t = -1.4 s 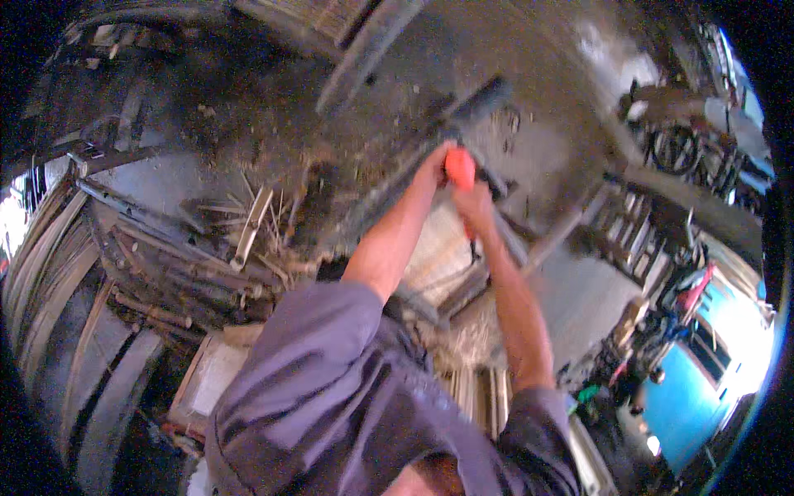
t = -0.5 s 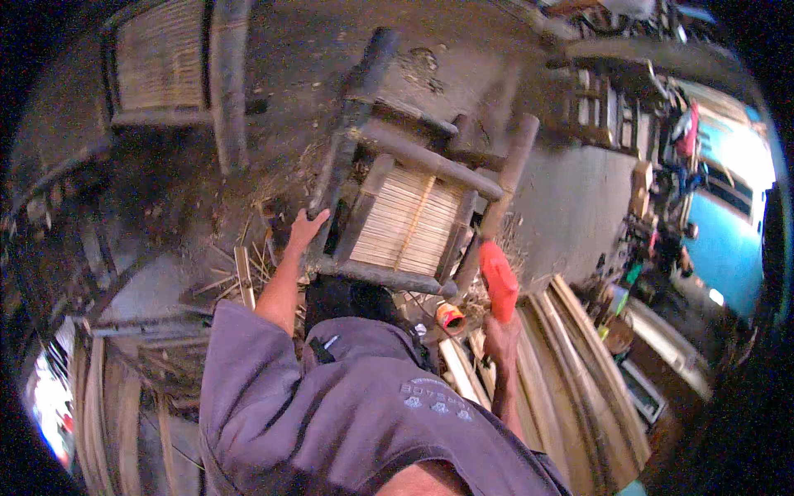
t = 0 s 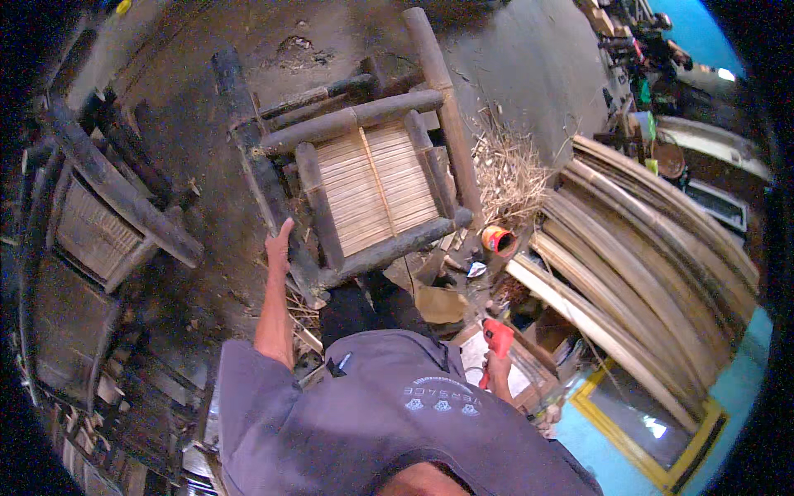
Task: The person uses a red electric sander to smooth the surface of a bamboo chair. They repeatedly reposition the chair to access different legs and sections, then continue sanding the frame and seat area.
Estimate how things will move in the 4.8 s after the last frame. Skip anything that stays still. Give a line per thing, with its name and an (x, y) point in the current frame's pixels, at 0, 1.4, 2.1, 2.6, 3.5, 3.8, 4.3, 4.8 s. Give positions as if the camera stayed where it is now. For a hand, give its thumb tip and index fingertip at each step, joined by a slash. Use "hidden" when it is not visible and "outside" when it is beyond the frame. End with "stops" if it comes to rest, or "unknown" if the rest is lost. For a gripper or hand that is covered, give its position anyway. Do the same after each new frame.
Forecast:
red electric drill: (498, 337) (388, 351) (369, 328) (361, 337) (373, 330) (370, 333) (377, 336) (406, 332)
dark bamboo chair with light slats: (351, 165) (334, 163) (353, 147) (365, 136) (382, 146) (392, 123) (349, 106) (346, 110)
left hand: (292, 223)/(285, 224) (327, 203)/(356, 184) (358, 158)/(375, 130) (390, 132)/(401, 102) (343, 108)/(328, 73) (338, 97)/(314, 65) (286, 116)/(262, 104) (304, 143)/(277, 129)
right hand: (488, 352)/(488, 353) (379, 355)/(374, 361) (355, 336)/(354, 339) (345, 343)/(343, 345) (360, 337)/(359, 339) (357, 342)/(353, 344) (368, 345)/(369, 346) (394, 338)/(398, 337)

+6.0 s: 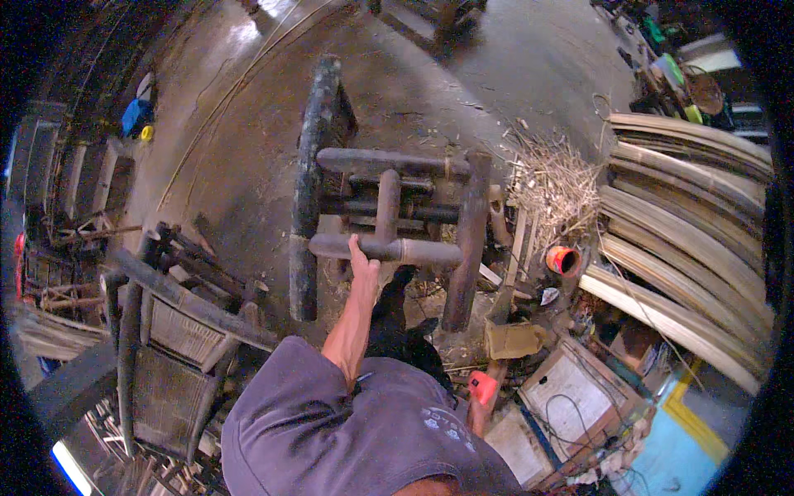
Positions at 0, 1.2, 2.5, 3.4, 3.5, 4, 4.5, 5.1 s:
red electric drill: (483, 388) (495, 369) (475, 320) (479, 319) (483, 316) (474, 306) (496, 321) (528, 220)
left hand: (360, 240)/(360, 236) (450, 318)/(441, 323) (490, 288)/(484, 301) (483, 284)/(482, 302) (484, 283)/(483, 300) (478, 274)/(476, 287) (499, 283)/(496, 297) (521, 182)/(522, 199)
right hand: (473, 390)/(474, 385) (481, 388)/(483, 384) (468, 350)/(481, 331) (481, 338)/(488, 315) (485, 332)/(491, 310) (480, 331)/(487, 308) (498, 349)/(504, 322) (535, 251)/(537, 247)

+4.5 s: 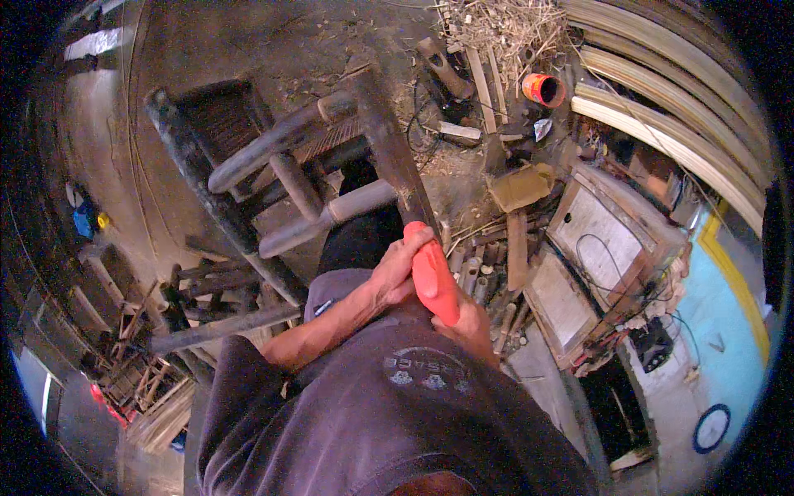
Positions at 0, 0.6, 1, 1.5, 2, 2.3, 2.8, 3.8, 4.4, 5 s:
red electric drill: (432, 274) (419, 164) (413, 150) (391, 153) (374, 160) (374, 159) (384, 144) (458, 171) (402, 276) (318, 301)
left hand: (427, 226)/(433, 236) (395, 112)/(411, 124) (391, 102)/(407, 113) (369, 107)/(388, 116) (356, 108)/(379, 121) (355, 109)/(377, 122) (365, 101)/(380, 110) (420, 120)/(443, 135) (367, 248)/(390, 244) (284, 284)/(303, 270)
right hand: (434, 310)/(439, 274) (434, 211)/(440, 198) (424, 194)/(432, 184) (405, 192)/(412, 173) (393, 198)/(398, 164) (391, 195)/(392, 157) (401, 184)/(411, 170) (468, 237)/(475, 224) (422, 309)/(422, 292) (341, 329)/(338, 312)

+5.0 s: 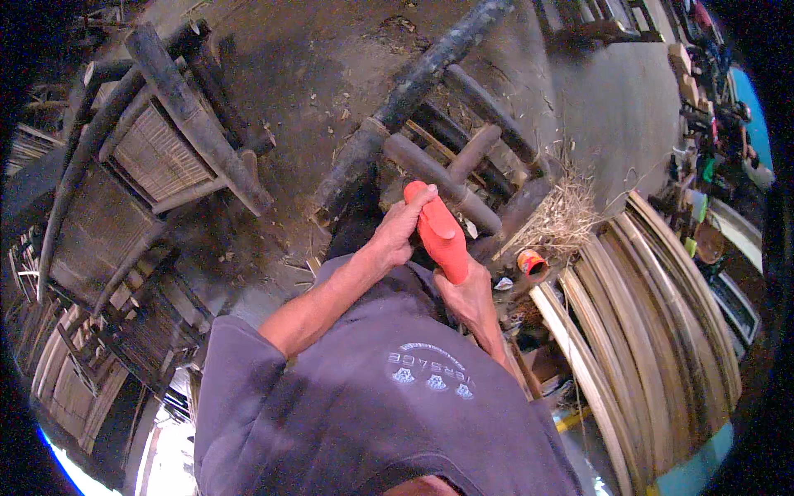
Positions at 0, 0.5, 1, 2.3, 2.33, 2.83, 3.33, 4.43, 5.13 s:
red electric drill: (438, 232) (431, 195) (429, 186) (411, 182) (411, 183) (407, 166) (418, 175) (515, 82) (511, 76)
left hand: (431, 188)/(437, 198) (414, 151)/(426, 164) (411, 145)/(423, 159) (391, 143)/(412, 161) (391, 142)/(412, 161) (390, 138)/(403, 148) (399, 139)/(416, 151) (492, 51)/(506, 70) (487, 47)/(500, 64)
right hand: (441, 273)/(446, 258) (436, 233)/(442, 220) (436, 221)/(441, 210) (418, 212)/(424, 191) (418, 212)/(424, 191) (417, 195)/(419, 176) (435, 212)/(434, 185) (528, 122)/(532, 126) (521, 109)/(525, 112)

